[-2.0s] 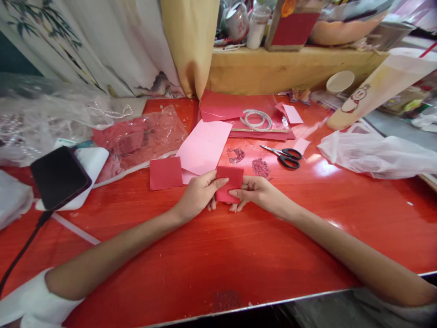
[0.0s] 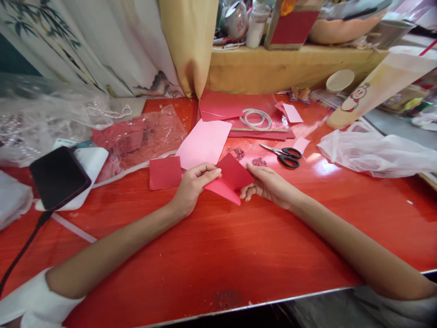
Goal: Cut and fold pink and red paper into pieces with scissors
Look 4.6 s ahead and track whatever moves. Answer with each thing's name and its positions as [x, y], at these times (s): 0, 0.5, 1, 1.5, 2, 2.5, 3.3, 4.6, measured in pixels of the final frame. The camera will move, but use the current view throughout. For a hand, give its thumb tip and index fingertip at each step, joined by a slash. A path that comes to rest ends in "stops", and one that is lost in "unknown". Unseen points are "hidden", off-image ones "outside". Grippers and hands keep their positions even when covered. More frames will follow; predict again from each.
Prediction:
large creased red paper sheet: [231, 179] [233, 170] [233, 170] [224, 162] [232, 159] [246, 179] [248, 185] [235, 173]
left hand: [219, 171]/[221, 174] [226, 180]/[229, 158] [241, 197]/[227, 155] [201, 164]/[211, 166] [218, 175]/[223, 177] [216, 185]/[235, 164] [227, 191]/[239, 172] [197, 154]/[206, 154]
right hand: [244, 163]/[234, 179] [248, 167]/[239, 177] [244, 178]/[230, 172] [244, 177]/[241, 173] [260, 153]/[258, 148] [233, 191]/[224, 181] [231, 192]/[224, 189] [263, 160]/[256, 160]

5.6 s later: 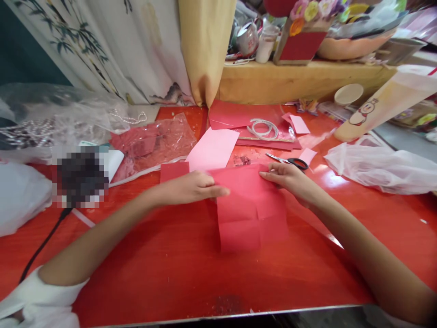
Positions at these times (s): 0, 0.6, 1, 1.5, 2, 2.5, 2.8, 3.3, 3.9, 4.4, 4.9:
large creased red paper sheet: [250, 206] [236, 237] [236, 237] [236, 237] [238, 239] [240, 237] [243, 237] [241, 228] stops
small red paper square: [174, 171] [176, 188] [170, 189] [237, 191] [236, 195] [239, 192] [239, 190] [242, 185] stops
left hand: [222, 198]/[207, 205] [179, 184]/[180, 167] [172, 176]/[165, 177] [240, 172]/[245, 169] [224, 177]/[221, 181] [227, 192]/[219, 184] [227, 189]/[218, 185] [231, 176]/[223, 175] [229, 178]/[229, 178] [228, 181]/[234, 178] [230, 171]/[231, 176]
right hand: [258, 174]/[266, 178] [265, 171]/[267, 173] [245, 232]/[230, 208] [250, 192]/[263, 203] [245, 198]/[263, 211] [245, 192]/[263, 205] [249, 186]/[253, 185] [248, 185]/[247, 175] [248, 182]/[241, 181] [249, 181]/[240, 176] [249, 182]/[241, 181]

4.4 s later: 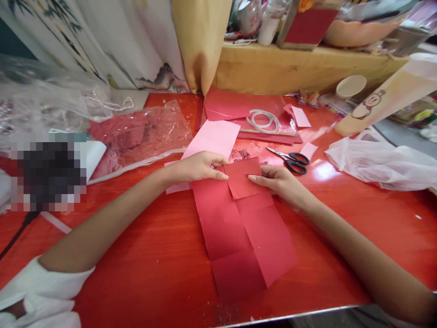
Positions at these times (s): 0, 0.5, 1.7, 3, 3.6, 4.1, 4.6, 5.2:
large creased red paper sheet: [243, 226] [244, 228] [244, 239] [189, 239] [188, 241] [197, 255] [204, 245] [203, 238]
small red paper square: [244, 179] [243, 179] [242, 188] [209, 189] [211, 190] [225, 206] [232, 198] [231, 196]
black-handled scissors: [290, 159] [290, 159] [290, 159] [263, 190] [281, 208] [263, 181] [270, 179] [271, 179]
left hand: [228, 178]/[234, 174] [230, 167]/[230, 172] [236, 184]/[219, 183] [207, 182]/[193, 182] [206, 185]/[197, 183] [222, 198]/[210, 197] [221, 197]/[204, 187] [221, 191]/[203, 182]
right hand: [251, 178]/[240, 172] [251, 179]/[242, 178] [245, 188]/[243, 190] [274, 200]/[255, 184] [297, 234]/[269, 220] [245, 193]/[245, 177] [249, 188]/[256, 174] [249, 187]/[257, 170]

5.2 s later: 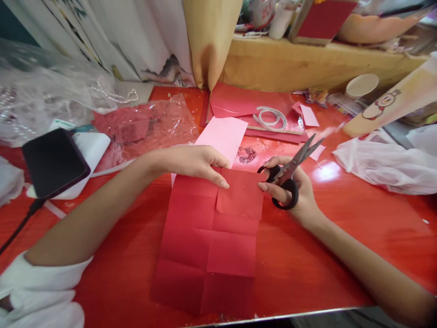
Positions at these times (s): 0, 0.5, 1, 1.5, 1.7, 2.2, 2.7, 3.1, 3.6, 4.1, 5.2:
large creased red paper sheet: [210, 235] [208, 234] [206, 220] [222, 211] [226, 210] [230, 220] [247, 219] [250, 226] [255, 231] [252, 228] [243, 226]
small red paper square: [240, 193] [238, 191] [234, 180] [239, 169] [243, 167] [248, 176] [259, 173] [256, 178] [256, 179] [256, 178] [245, 171]
black-handled scissors: [285, 177] [285, 177] [283, 177] [282, 159] [286, 154] [255, 152] [255, 152] [255, 152] [255, 152] [255, 152] [269, 165]
left hand: [230, 188]/[211, 178] [230, 186]/[217, 183] [223, 173]/[210, 171] [228, 164]/[227, 165] [231, 162]/[231, 161] [237, 171]/[234, 171] [243, 175]/[247, 167] [247, 165]/[243, 170] [245, 172]/[241, 177] [245, 169]/[243, 174] [234, 160]/[230, 165]
right hand: [257, 184]/[267, 168] [257, 185]/[266, 168] [274, 191]/[259, 178] [272, 167]/[278, 155] [278, 156]/[272, 152] [282, 159]/[273, 157] [269, 171]/[268, 178] [267, 175]/[285, 185] [266, 171]/[280, 185] [266, 171]/[279, 184] [269, 169]/[267, 164]

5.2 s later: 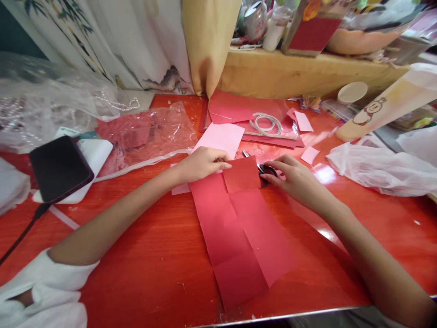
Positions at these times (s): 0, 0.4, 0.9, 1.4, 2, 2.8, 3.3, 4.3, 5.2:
large creased red paper sheet: [240, 228] [240, 228] [243, 240] [239, 204] [237, 172] [211, 150] [207, 140] [194, 112] [199, 122]
small red paper square: [241, 175] [205, 139] [205, 140] hidden hidden hidden hidden hidden hidden
black-handled scissors: [264, 169] [265, 173] [284, 157] [303, 161] [320, 169] [287, 206] [261, 230] [260, 227] [258, 226]
left hand: [230, 165]/[226, 169] [208, 143]/[199, 134] [236, 197]/[224, 181] [228, 166]/[227, 157] [160, 132]/[197, 138] [195, 169]/[197, 165] unknown
right hand: [264, 173]/[262, 168] [266, 178]/[265, 169] [280, 162]/[279, 147] [298, 159]/[270, 156] [280, 176]/[290, 158] [264, 212]/[252, 193] [242, 233]/[231, 214] [239, 227]/[237, 220] [237, 227]/[244, 225]

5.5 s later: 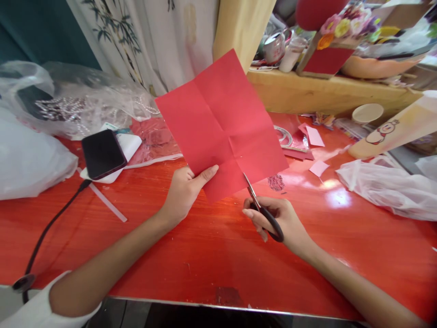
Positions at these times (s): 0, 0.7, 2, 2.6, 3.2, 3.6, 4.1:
large creased red paper sheet: [221, 128] [224, 134] [230, 142] [232, 149] [235, 151] stops
left hand: [218, 167]/[219, 166] [218, 167]/[220, 167] [222, 172]/[224, 173] [223, 173]/[226, 173] [225, 176]/[228, 175] [226, 177]/[229, 177] [227, 178]/[230, 181]

